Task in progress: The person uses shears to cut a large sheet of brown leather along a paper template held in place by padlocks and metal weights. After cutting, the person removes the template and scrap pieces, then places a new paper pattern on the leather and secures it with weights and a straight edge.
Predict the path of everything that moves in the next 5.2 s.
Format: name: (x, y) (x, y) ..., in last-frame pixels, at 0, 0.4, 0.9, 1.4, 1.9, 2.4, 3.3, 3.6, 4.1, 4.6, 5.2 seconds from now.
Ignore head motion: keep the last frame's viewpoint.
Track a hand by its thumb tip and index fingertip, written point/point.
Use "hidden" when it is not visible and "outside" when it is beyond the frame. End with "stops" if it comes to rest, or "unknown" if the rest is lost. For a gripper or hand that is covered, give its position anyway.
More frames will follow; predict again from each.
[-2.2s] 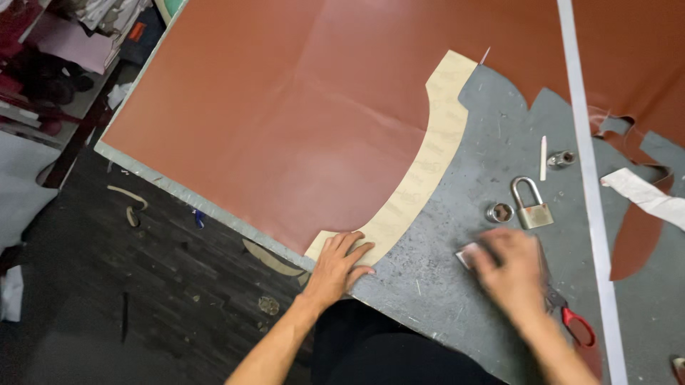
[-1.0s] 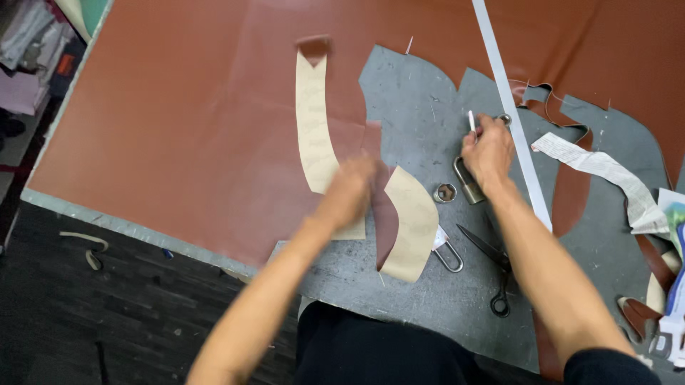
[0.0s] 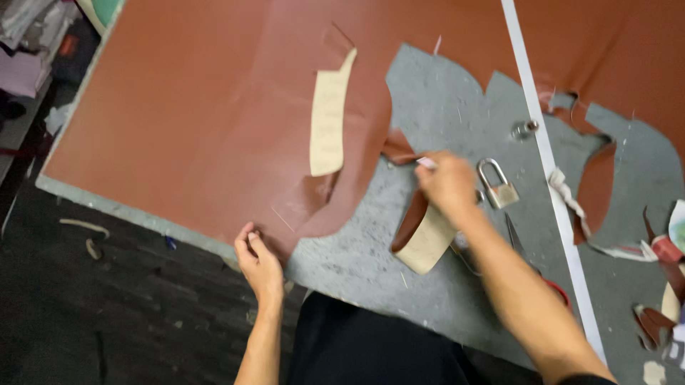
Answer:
curved cut leather strip with beige backing: (327, 126) (327, 126) (327, 126) (327, 126) (327, 126) (327, 126) (327, 126) (327, 126) (326, 107) (342, 122) (352, 179)
twisted cut leather strip with beige backing: (421, 219) (421, 129) (380, 167) (380, 167) (380, 167) (380, 167) (380, 167) (380, 167) (380, 167) (383, 168) (368, 210)
white marking stick: (427, 164) (493, 110) (391, 249) (379, 262) (371, 247) (382, 252) (386, 225) (384, 213) (413, 214) (405, 219) (346, 246)
left hand: (252, 231)/(251, 222) (250, 189)/(257, 177) (338, 246)/(345, 234) (344, 264)/(360, 227) (343, 266)/(363, 221) (346, 264)/(365, 214) (349, 270)/(363, 211) (348, 269)/(363, 209) (347, 155)/(331, 130) (343, 181)/(353, 161) (366, 229)/(376, 217)
right hand: (421, 167)/(424, 158) (497, 113)/(460, 88) (398, 261)/(395, 244) (374, 259)/(366, 256) (361, 256)/(360, 247) (374, 260)/(372, 253) (373, 234)/(373, 227) (379, 223)/(380, 215) (374, 226)/(397, 214) (373, 246)/(384, 221) (310, 273)/(323, 255)

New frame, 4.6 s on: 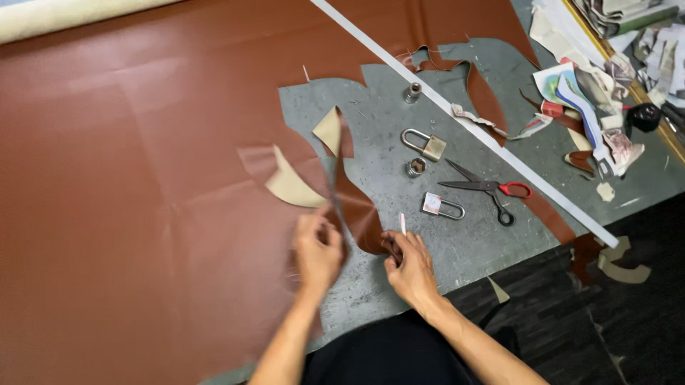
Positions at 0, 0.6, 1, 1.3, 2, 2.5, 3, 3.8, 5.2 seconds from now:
curved cut leather strip with beige backing: (291, 186) (339, 224) (469, 292) (519, 260) outside outside hidden hidden hidden
twisted cut leather strip with beige backing: (353, 198) (378, 240) (510, 303) (537, 278) outside outside hidden hidden hidden
white marking stick: (402, 224) (389, 281) (491, 266) (589, 255) outside (634, 153) hidden hidden hidden
long printed paper pattern with blue stripe: (583, 115) (583, 115) (583, 115) (583, 115) (583, 115) (583, 115) (583, 115) (626, 56) (275, 190)
left hand: (330, 231)/(327, 210) (380, 253)/(379, 238) (455, 316)/(465, 295) (475, 265)/(482, 245) (505, 256)/(510, 237) (477, 266)/(475, 246) (456, 270)/(441, 240) (502, 197)/(465, 131) (251, 122)/(224, 87)
right hand: (392, 260)/(385, 236) (378, 324)/(374, 301) (475, 320)/(475, 296) (571, 281)/(567, 278) (668, 251)/(664, 244) (627, 155)/(631, 145) (604, 100)/(606, 101) (606, 73)/(604, 75) (293, 299)/(289, 298)

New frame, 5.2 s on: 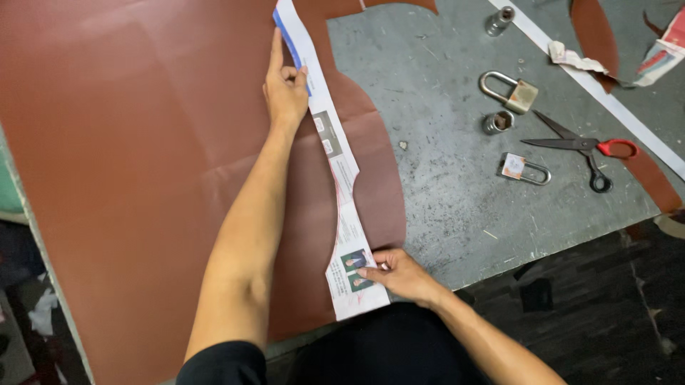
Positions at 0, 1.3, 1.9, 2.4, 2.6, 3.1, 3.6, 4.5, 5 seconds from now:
long printed paper pattern with blue stripe: (336, 155) (344, 174) (341, 169) (341, 166) (342, 173) (343, 187) (344, 182) (344, 169) (344, 162)
left hand: (303, 70)/(271, 24) (358, 266)/(356, 217) (355, 233)/(351, 198) (355, 205)/(349, 161) (353, 213)/(345, 156) (347, 231)/(345, 156) (345, 225)/(345, 151) (345, 213)/(345, 148) (348, 196)/(338, 129)
right hand: (360, 275)/(353, 272) (394, 272)/(405, 277) (365, 293)/(387, 289) (366, 293)/(388, 290) (366, 293)/(389, 289) (366, 295)/(389, 292) (368, 291)/(388, 291) (368, 285)/(388, 287) (367, 283)/(388, 287)

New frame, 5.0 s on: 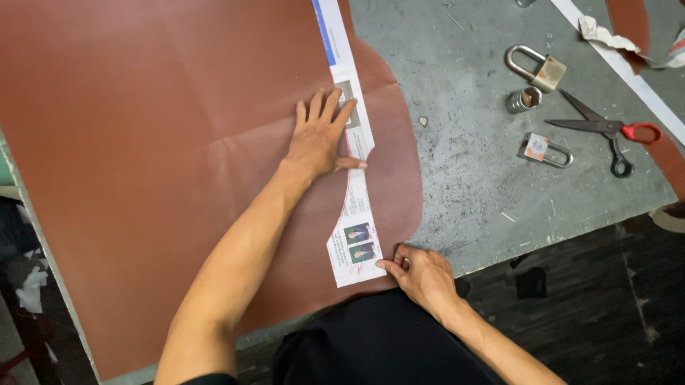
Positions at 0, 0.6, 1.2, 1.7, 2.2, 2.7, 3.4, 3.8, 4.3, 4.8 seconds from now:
short wide metal socket: (523, 101) (523, 101) (529, 96) (362, 117) stops
large brass padlock: (539, 70) (539, 70) (539, 70) (539, 70) (539, 70) (539, 70) (539, 70) (537, 63) (506, 90) (364, 252)
left hand: (362, 172)/(353, 100) (353, 165)/(351, 89) (354, 164)/(349, 84) (355, 164)/(345, 82) (319, 110)/(341, 73) (338, 75)/(330, 27) (335, 69)/(312, 13) (356, 205)/(356, 180) (352, 276)/(352, 240) (350, 283)/(335, 227)
right hand: (380, 264)/(401, 268) (381, 264)/(399, 267) (507, 103)/(527, 79) (355, 127)/(358, 93) (525, 2)/outside outside outside (535, 93)/(561, 65) (504, 120)/(504, 111) (360, 274)/(354, 230)

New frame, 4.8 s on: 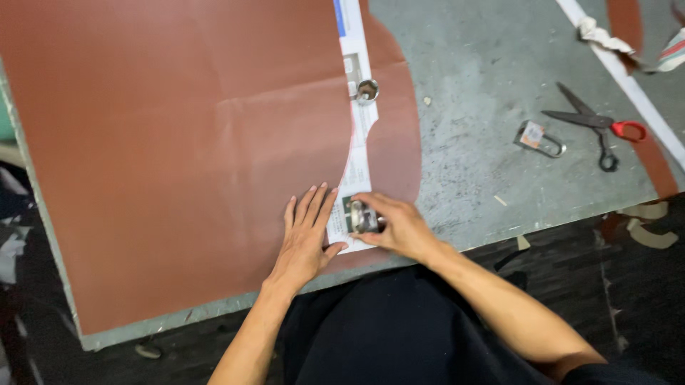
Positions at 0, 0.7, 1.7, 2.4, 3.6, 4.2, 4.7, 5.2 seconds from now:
long metal straight edge: (626, 80) (626, 80) (587, 27) (566, 12) (384, 259) stops
left hand: (344, 249)/(335, 190) (324, 259)/(306, 234) (329, 290)/(319, 274) (322, 277)/(300, 261) (326, 276)/(315, 261) stops
right hand: (355, 239)/(353, 196) (592, 152)/(611, 140) (626, 94)/(626, 101) (619, 142)/(633, 136) (481, 245)/(476, 227) stops

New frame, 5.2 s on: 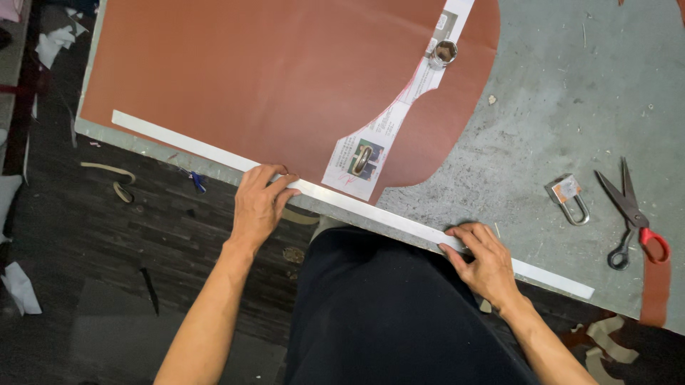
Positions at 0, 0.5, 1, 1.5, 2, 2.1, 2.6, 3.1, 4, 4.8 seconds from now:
short wide metal socket: (443, 53) (443, 53) (443, 53) (443, 53) (443, 53) (443, 53) (476, 66) (529, 86) stops
large brass padlock: (362, 159) (362, 159) (355, 160) (468, 174) (478, 171) stops
left hand: (298, 191)/(294, 176) (307, 178)/(302, 163) (329, 180)/(367, 144) (322, 181)/(366, 152) stops
right hand: (444, 248)/(450, 233) (483, 200)/(487, 185) (343, 193)/(367, 141) (444, 184)/(481, 159) (506, 154)/(560, 118) (455, 101)/(494, 60) (469, 73)/(482, 52) outside (543, 35)/(547, 31) (353, 188)/(380, 182)

